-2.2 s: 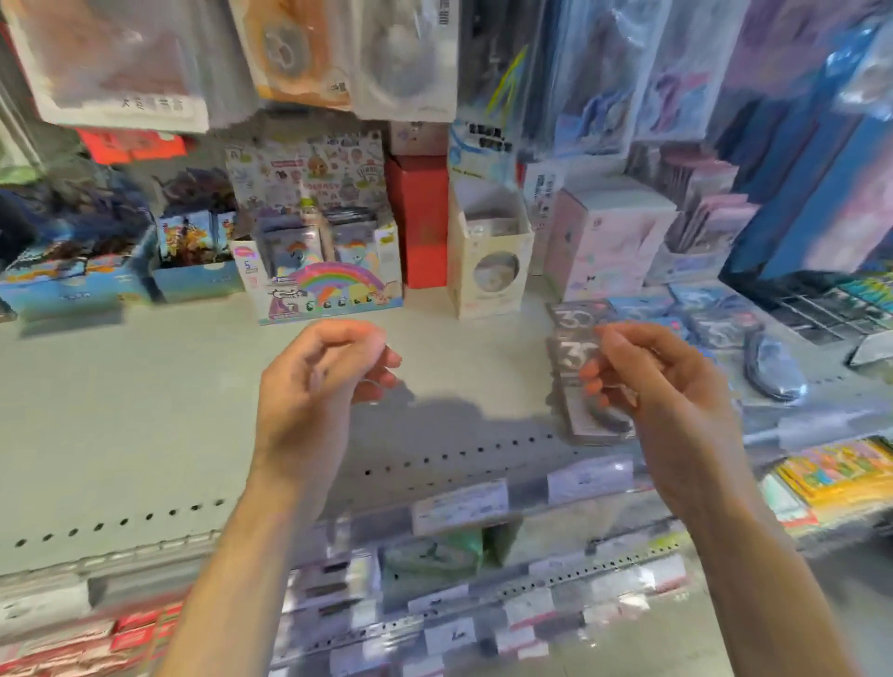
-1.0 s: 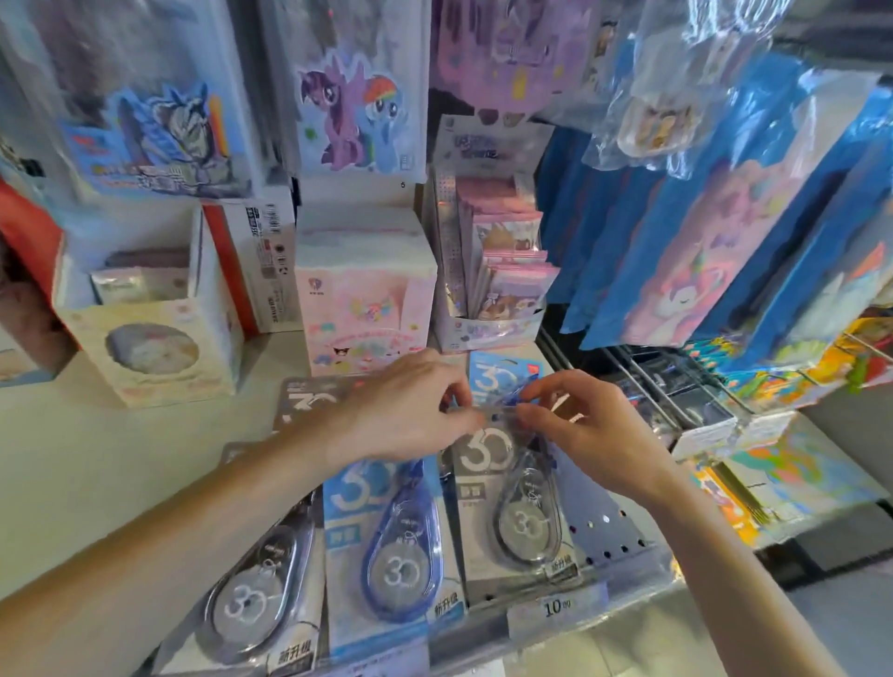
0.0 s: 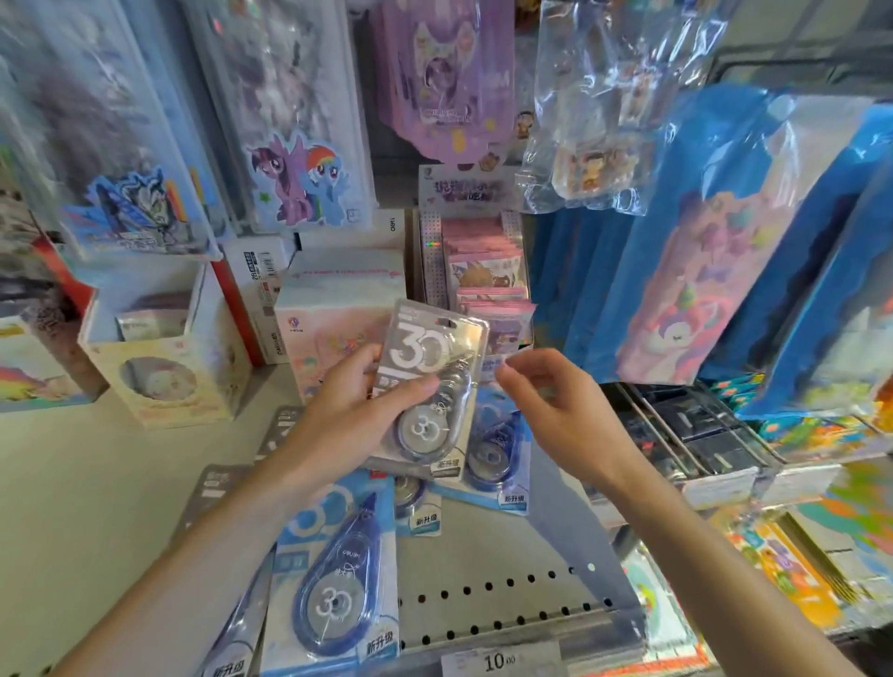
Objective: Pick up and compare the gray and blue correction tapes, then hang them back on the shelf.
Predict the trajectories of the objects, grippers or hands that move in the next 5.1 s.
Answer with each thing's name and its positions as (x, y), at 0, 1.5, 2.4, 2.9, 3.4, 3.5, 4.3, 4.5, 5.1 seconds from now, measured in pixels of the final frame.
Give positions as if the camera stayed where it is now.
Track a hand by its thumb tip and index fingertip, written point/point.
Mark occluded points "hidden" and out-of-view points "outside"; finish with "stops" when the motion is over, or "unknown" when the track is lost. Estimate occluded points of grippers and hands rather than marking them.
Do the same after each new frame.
gray correction tape pack: (427, 389) (410, 402) hidden hidden hidden hidden hidden hidden hidden
blue correction tape pack: (491, 449) (550, 403) outside outside outside outside hidden outside outside
left hand: (438, 380)/(429, 351) (408, 391)/(392, 357) outside outside outside unknown
right hand: (499, 371)/(503, 367) (560, 430)/(576, 394) outside outside outside outside unknown

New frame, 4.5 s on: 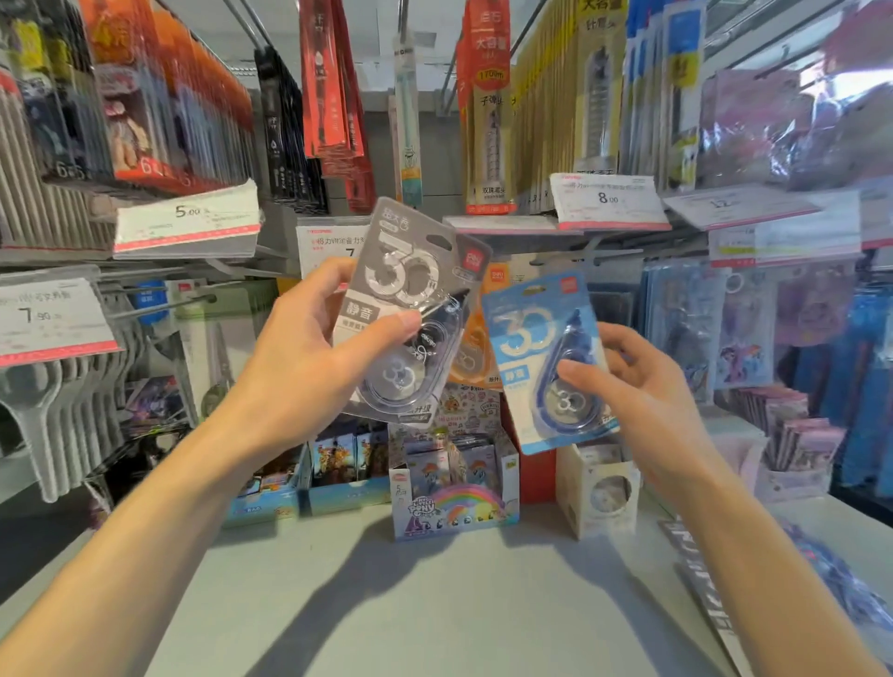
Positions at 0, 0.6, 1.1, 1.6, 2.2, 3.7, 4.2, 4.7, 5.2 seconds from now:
gray correction tape pack: (406, 313) (403, 310) (425, 352) (497, 368) (550, 373) (461, 322) (467, 325) (467, 339) (467, 339)
blue correction tape pack: (550, 360) (495, 331) (496, 336) (496, 336) (496, 336) hidden hidden hidden hidden
left hand: (412, 314)/(401, 275) (406, 314)/(397, 267) (429, 355)/(415, 317) (477, 359)/(468, 329) (484, 307)/(483, 278) (377, 348)/(331, 310) (388, 346)/(337, 312) (338, 446)/(328, 426) (511, 600)/(519, 598)
right hand: (562, 368)/(570, 333) (502, 315)/(513, 304) (531, 352)/(528, 344) (513, 393)/(523, 375) (568, 385)/(570, 368) (459, 348)/(496, 312) (465, 337)/(498, 319) (534, 459)/(537, 442) (736, 576)/(733, 590)

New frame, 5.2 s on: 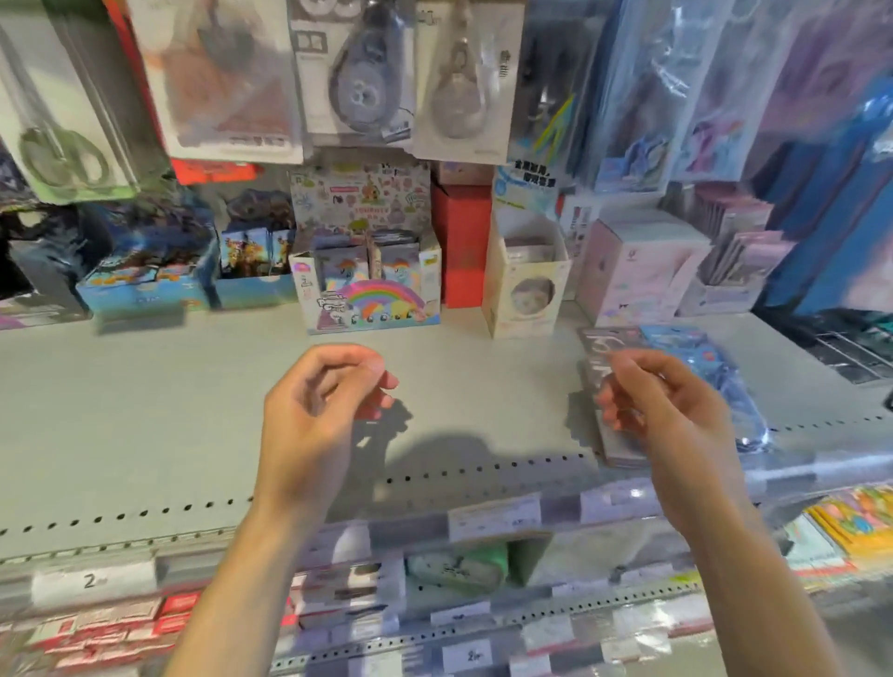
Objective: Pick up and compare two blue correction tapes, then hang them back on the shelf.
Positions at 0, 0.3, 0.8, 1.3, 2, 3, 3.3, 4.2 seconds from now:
blue correction tape pack: (723, 395) (723, 395) (723, 395) (733, 369) (715, 297) (703, 312) (726, 311) (721, 337)
blue correction tape pack: (677, 343) (677, 343) (677, 343) (677, 343) (677, 343) (751, 323) (714, 325) (772, 350)
left hand: (375, 368)/(382, 366) (606, 348)/(623, 348) (682, 344)/(675, 341) (697, 313)/(695, 321) (708, 307)/(673, 289) (693, 314)/(663, 301) (736, 312)/(696, 294) (728, 368)/(675, 338)
right hand: (619, 358)/(611, 370) (767, 334)/(773, 346) (769, 349)/(767, 356) (754, 333)/(741, 332) (733, 298)/(719, 300) (768, 324)/(781, 289) (741, 341)/(742, 287) (811, 344)/(795, 317)

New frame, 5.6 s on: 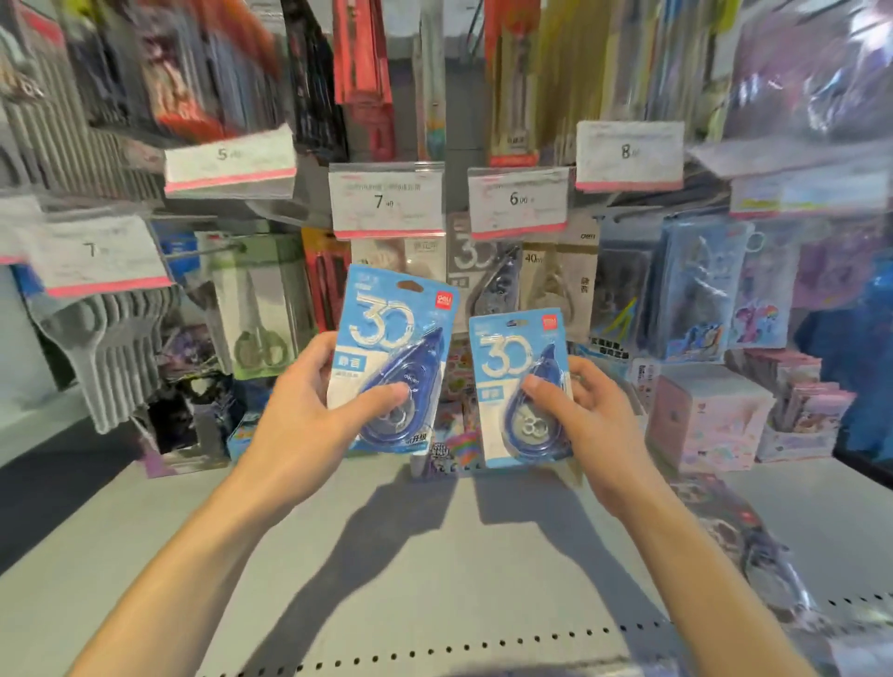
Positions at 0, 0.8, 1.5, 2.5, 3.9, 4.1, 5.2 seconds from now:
blue correction tape pack: (392, 360) (407, 275) (416, 248) (426, 296) (522, 283) (513, 280) (481, 282)
blue correction tape pack: (520, 388) (550, 271) (520, 274) (461, 314) (461, 314) (461, 314) hidden
left hand: (406, 400)/(383, 351) (422, 310)/(405, 255) (430, 281)/(412, 222) (431, 327)/(422, 277) (485, 243)/(486, 209) (481, 244)/(485, 210) (399, 308)/(353, 263)
right hand: (525, 383)/(535, 368) (575, 264)/(576, 249) (525, 264)/(538, 248) (534, 302)/(535, 288) (546, 288)/(557, 277) (534, 274)/(544, 257) (484, 303)/(514, 274)

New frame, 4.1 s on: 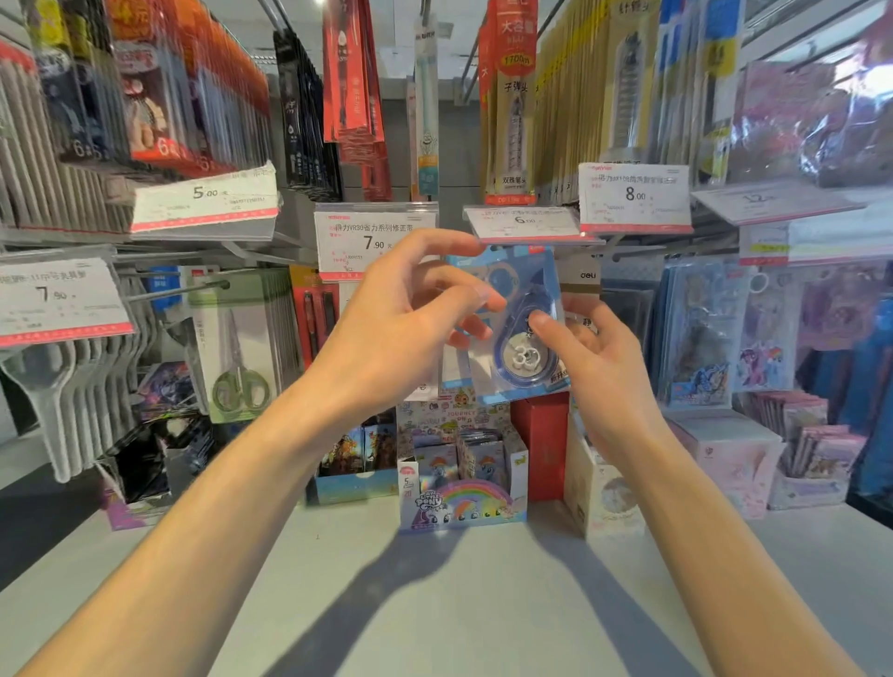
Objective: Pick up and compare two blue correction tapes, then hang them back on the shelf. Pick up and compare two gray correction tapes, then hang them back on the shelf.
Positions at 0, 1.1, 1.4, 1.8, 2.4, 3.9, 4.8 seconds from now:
blue correction tape pack: (512, 325) (477, 323) (482, 323) (481, 316) (476, 309) stops
gray correction tape pack: hidden hidden hidden hidden hidden (766, 638) (689, 522)
gray correction tape pack: hidden hidden hidden hidden hidden (746, 551) (737, 567)
left hand: (477, 289)/(482, 253) (390, 351)/(341, 302) (406, 344)/(363, 314) (406, 337)/(354, 307) (348, 449)/(341, 427) (721, 560)/(712, 580) (708, 520)/(664, 502)
right hand: (534, 317)/(543, 299) (480, 345)/(511, 313) (485, 352)/(503, 324) (476, 335)/(496, 322) (554, 459)/(556, 449) (786, 565)/(787, 571) (733, 577)/(712, 546)

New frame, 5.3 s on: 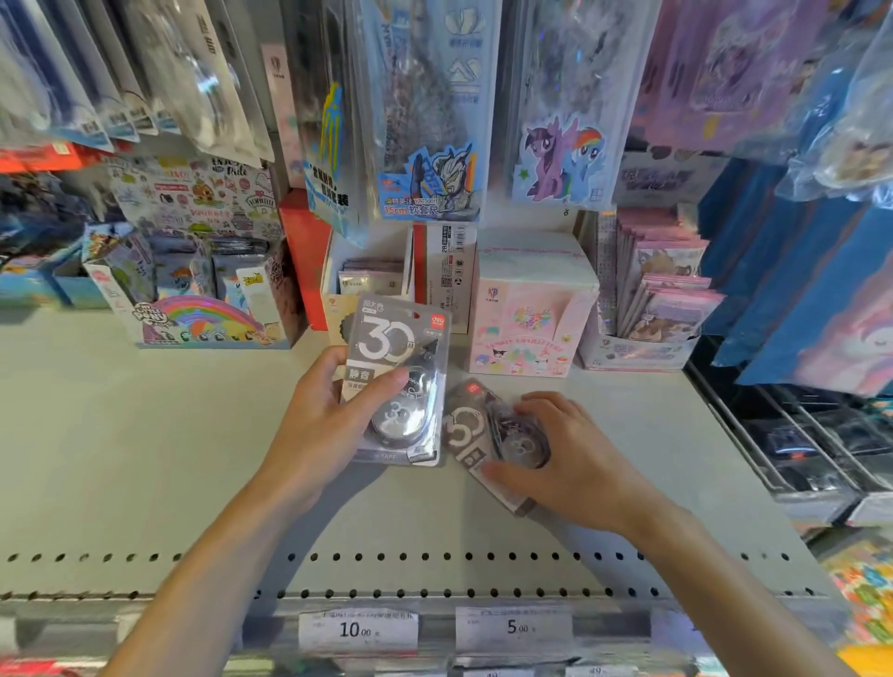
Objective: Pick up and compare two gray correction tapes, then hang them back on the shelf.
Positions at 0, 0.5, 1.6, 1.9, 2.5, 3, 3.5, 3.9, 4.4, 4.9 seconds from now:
gray correction tape pack: (395, 381) (438, 389) outside outside outside outside outside outside outside outside
gray correction tape pack: (495, 445) (515, 398) (229, 377) (0, 338) outside outside outside outside outside outside
left hand: (402, 375)/(387, 357) (455, 381)/(446, 349) outside/(19, 304) outside outside outside outside outside outside outside
right hand: (483, 463)/(510, 404) (510, 431)/(538, 361) (206, 411)/(274, 371) outside/(53, 338) outside outside outside outside outside/(9, 10) outside

